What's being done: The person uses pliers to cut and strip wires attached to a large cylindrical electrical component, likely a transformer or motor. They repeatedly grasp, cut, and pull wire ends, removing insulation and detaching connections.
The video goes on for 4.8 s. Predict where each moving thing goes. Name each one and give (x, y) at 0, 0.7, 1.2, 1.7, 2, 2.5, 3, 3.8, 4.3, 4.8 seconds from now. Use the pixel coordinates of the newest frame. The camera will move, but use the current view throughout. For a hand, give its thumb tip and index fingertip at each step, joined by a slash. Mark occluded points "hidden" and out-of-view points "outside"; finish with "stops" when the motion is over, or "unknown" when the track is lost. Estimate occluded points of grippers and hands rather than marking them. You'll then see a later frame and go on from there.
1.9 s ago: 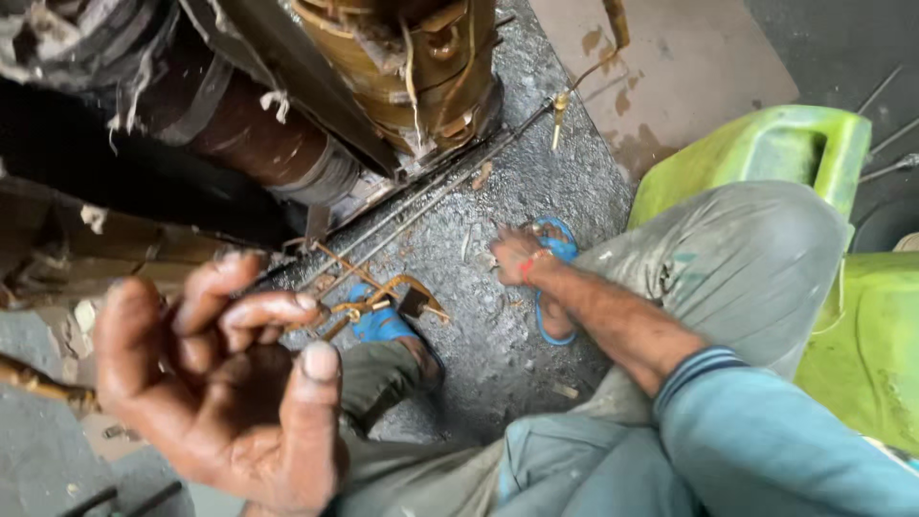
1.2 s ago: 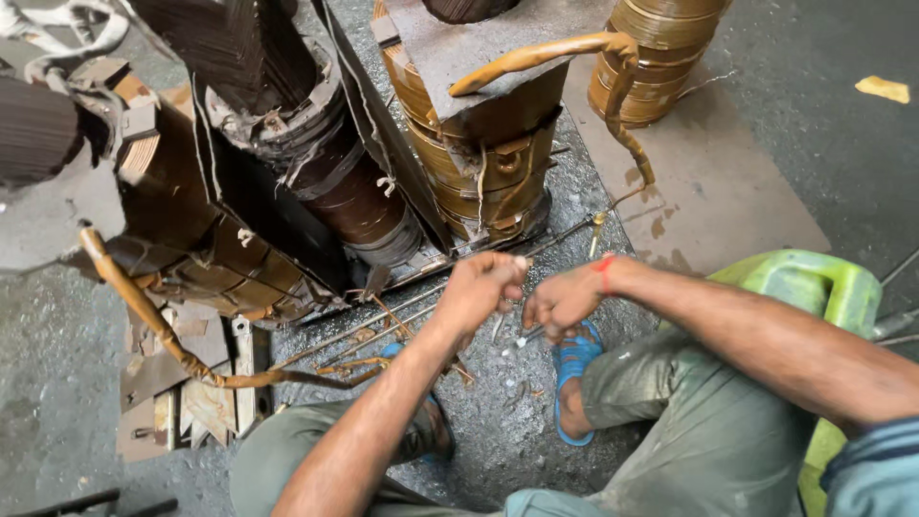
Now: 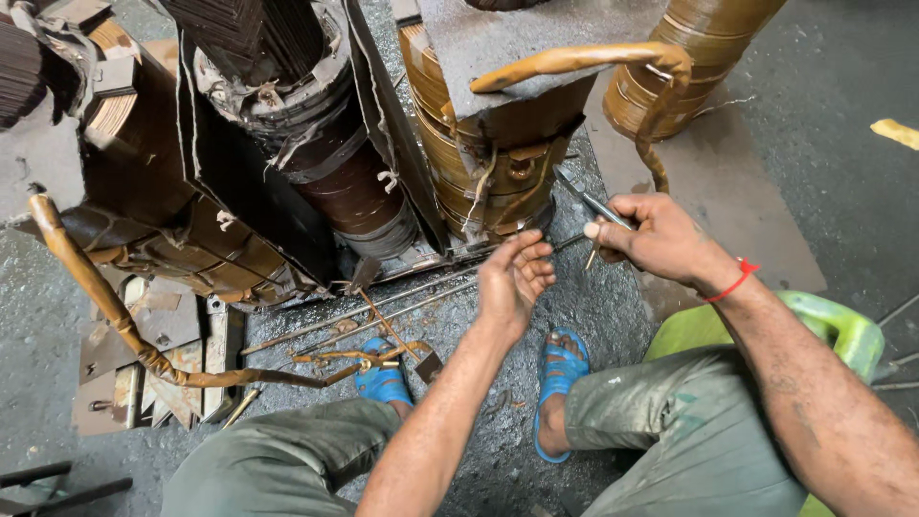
dark-handled cutting pliers: (597, 207) (593, 186) (589, 196) (566, 220) (552, 210) (561, 190) (553, 218) (553, 213) (554, 216) (562, 219)
left hand: (507, 222)/(529, 222) (524, 189)/(524, 169) (504, 172)/(519, 172) (503, 201)/(525, 170) (524, 201)/(531, 172) (544, 200)/(538, 174) (524, 208)/(529, 178) stops
right hand: (591, 233)/(598, 238) (621, 216)/(609, 204) (602, 240)/(597, 208) (585, 241)/(585, 250) (585, 222)/(570, 237) (594, 216)/(587, 179) (568, 252)/(586, 259) (586, 222)/(572, 253) (580, 230)/(579, 256) (555, 241)/(578, 237)

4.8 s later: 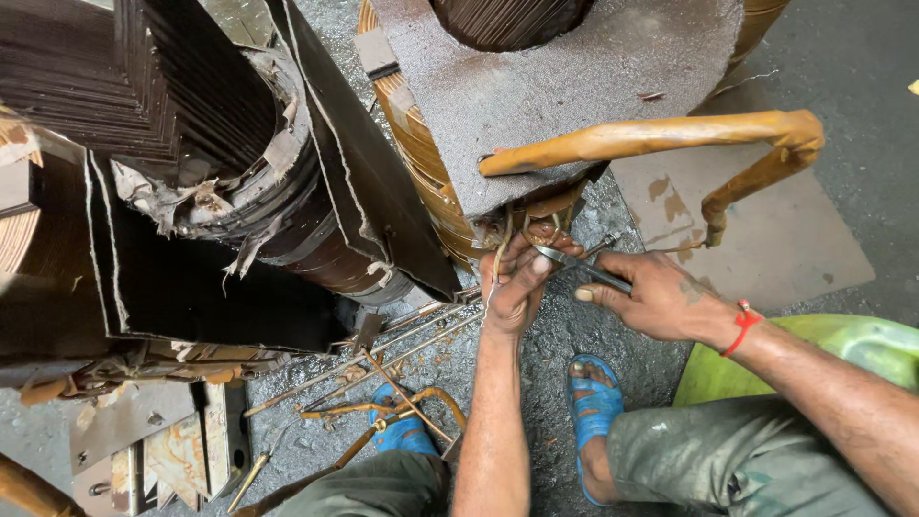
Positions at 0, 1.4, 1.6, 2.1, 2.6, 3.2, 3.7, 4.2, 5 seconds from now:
dark-handled cutting pliers: (586, 269) (625, 256) (625, 250) (587, 262) (570, 261) (574, 264) (578, 262) (576, 260) (567, 261)
left hand: (541, 265)/(551, 230) (549, 242)/(556, 210) (542, 233)/(550, 211) (548, 237)/(559, 213) (546, 255)/(555, 226) (546, 255)/(557, 229) (547, 252)/(558, 226) (544, 251)/(557, 221) (527, 239)/(549, 220)
right hand: (580, 297)/(606, 288) (654, 275)/(643, 253) (638, 283)/(654, 272) (622, 293)/(607, 304) (604, 281)/(587, 300) (603, 288)/(601, 308) (596, 282)/(604, 303) (578, 283)/(578, 313) (601, 272)/(594, 302)

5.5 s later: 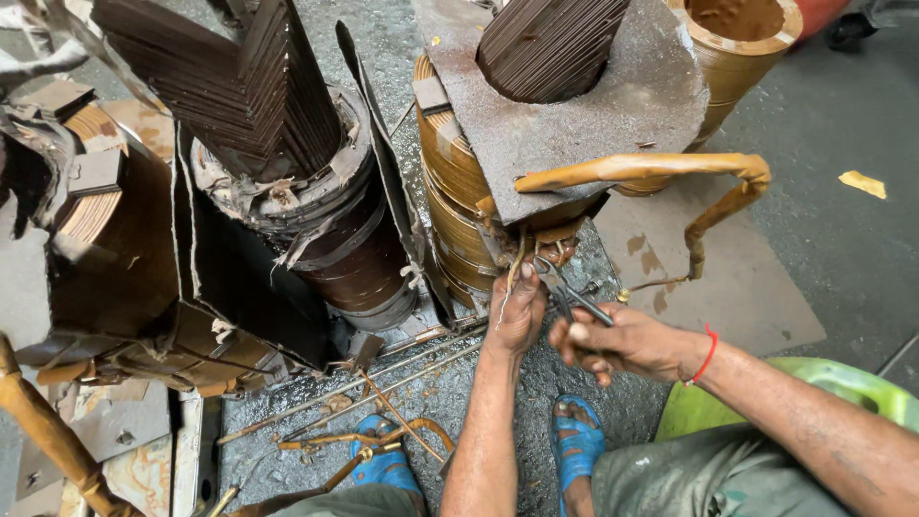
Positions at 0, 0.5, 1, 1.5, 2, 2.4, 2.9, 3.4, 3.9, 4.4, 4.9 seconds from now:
dark-handled cutting pliers: (566, 293) (566, 293) (561, 301) (558, 291) (562, 295) (559, 336) (566, 313) (620, 322) (618, 286) (611, 301) (623, 299)
left hand: (529, 270)/(549, 253) (537, 280)/(552, 260) (525, 275)/(552, 261) (522, 269)/(545, 261) (525, 262)/(538, 252) (524, 268)/(544, 251) (535, 274)/(560, 262) (565, 289)/(557, 264) (539, 292)/(543, 273) (536, 290)/(535, 276) (549, 284)/(548, 277)
right hand: (570, 328)/(566, 335) (562, 330)/(574, 312) (579, 321)/(582, 338) (556, 332)/(569, 339) (578, 328)/(589, 319) (572, 372)/(541, 373) (605, 310)/(553, 310) (620, 371)/(608, 335) (618, 323)/(637, 321) (621, 329)/(644, 327) (631, 324)/(648, 321)

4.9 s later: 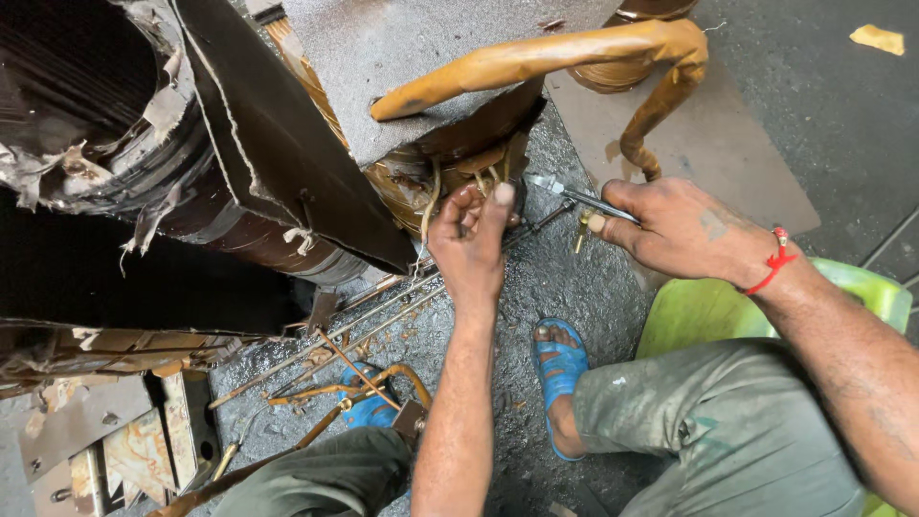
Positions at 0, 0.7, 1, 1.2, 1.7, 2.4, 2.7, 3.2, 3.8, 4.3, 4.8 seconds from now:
dark-handled cutting pliers: (583, 200) (555, 280) (534, 309) (529, 327) (510, 250) (504, 225) (504, 229) (507, 232) (508, 235) (504, 223) (480, 280)
left hand: (494, 196)/(493, 188) (475, 181)/(505, 181) (468, 188)/(506, 178) (473, 202)/(505, 192) (471, 187)/(491, 177) (480, 193)/(502, 182) (484, 197)/(501, 183) (482, 201)/(498, 181) (484, 188)/(499, 177) (486, 195)/(495, 173) (486, 187)/(490, 182)
right hand: (593, 229)/(615, 221) (579, 288)/(567, 319) (569, 326)/(567, 370) (566, 330)/(569, 383) (547, 269)/(526, 301) (547, 244)/(526, 274) (543, 253)/(525, 284) (542, 255)/(532, 293) (527, 251)/(513, 279) (537, 241)/(500, 267) (471, 306)/(494, 301)

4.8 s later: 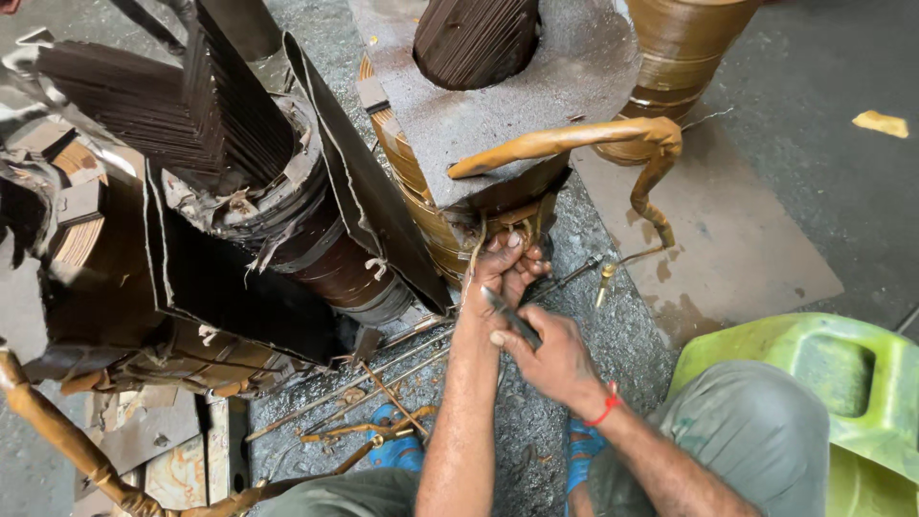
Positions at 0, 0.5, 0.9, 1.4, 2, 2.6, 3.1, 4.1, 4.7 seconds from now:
dark-handled cutting pliers: (510, 316) (578, 286) (553, 279) (549, 279) (539, 287) (537, 285) (536, 289) (560, 323) (515, 24)
left hand: (517, 240)/(521, 236) (526, 246)/(518, 239) (519, 256)/(514, 234) (512, 249)/(516, 247) (502, 248)/(511, 239) (495, 250)/(509, 242) (507, 246)/(497, 239) (511, 245)/(511, 243) (506, 252)/(505, 229)
right hand: (501, 337)/(521, 335) (569, 305)/(592, 304) (548, 307)/(568, 308) (542, 303)/(556, 303) (551, 294)/(549, 321) (534, 303)/(534, 322) (538, 306)/(537, 329) (573, 339)/(563, 360) (530, 54)/(540, 35)

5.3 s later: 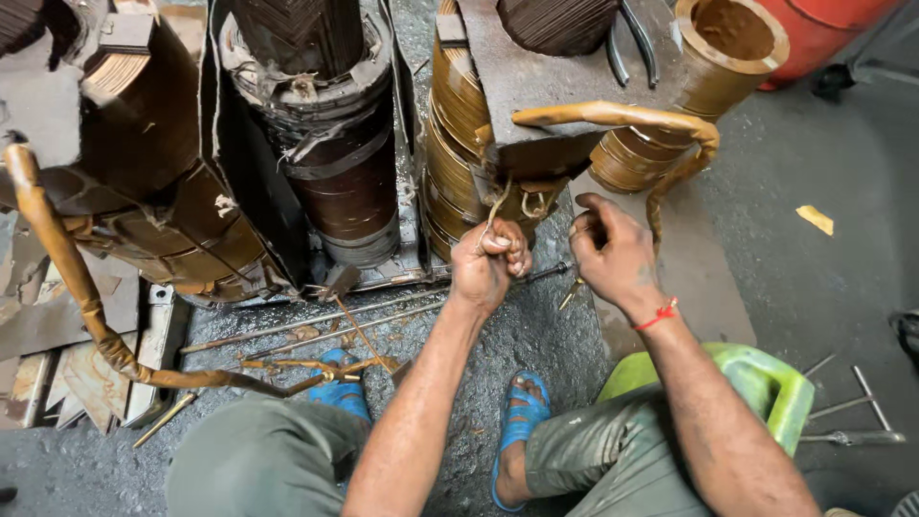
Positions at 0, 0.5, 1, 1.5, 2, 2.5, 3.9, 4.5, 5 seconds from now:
left hand: (505, 235)/(514, 248) (543, 220)/(544, 213) (551, 226)/(545, 217) (545, 232)/(547, 227) (558, 231)/(562, 231) (558, 229)/(558, 226) (545, 224)/(555, 216) (543, 225)/(553, 223) (548, 243)/(553, 237)
right hand: (575, 231)/(578, 202) (560, 217)/(556, 199) (559, 224)/(562, 215) (563, 233)/(560, 232) (574, 221)/(573, 206) (565, 226)/(560, 208) (572, 225)/(576, 221) (578, 229)/(576, 221) (572, 235)/(583, 238)

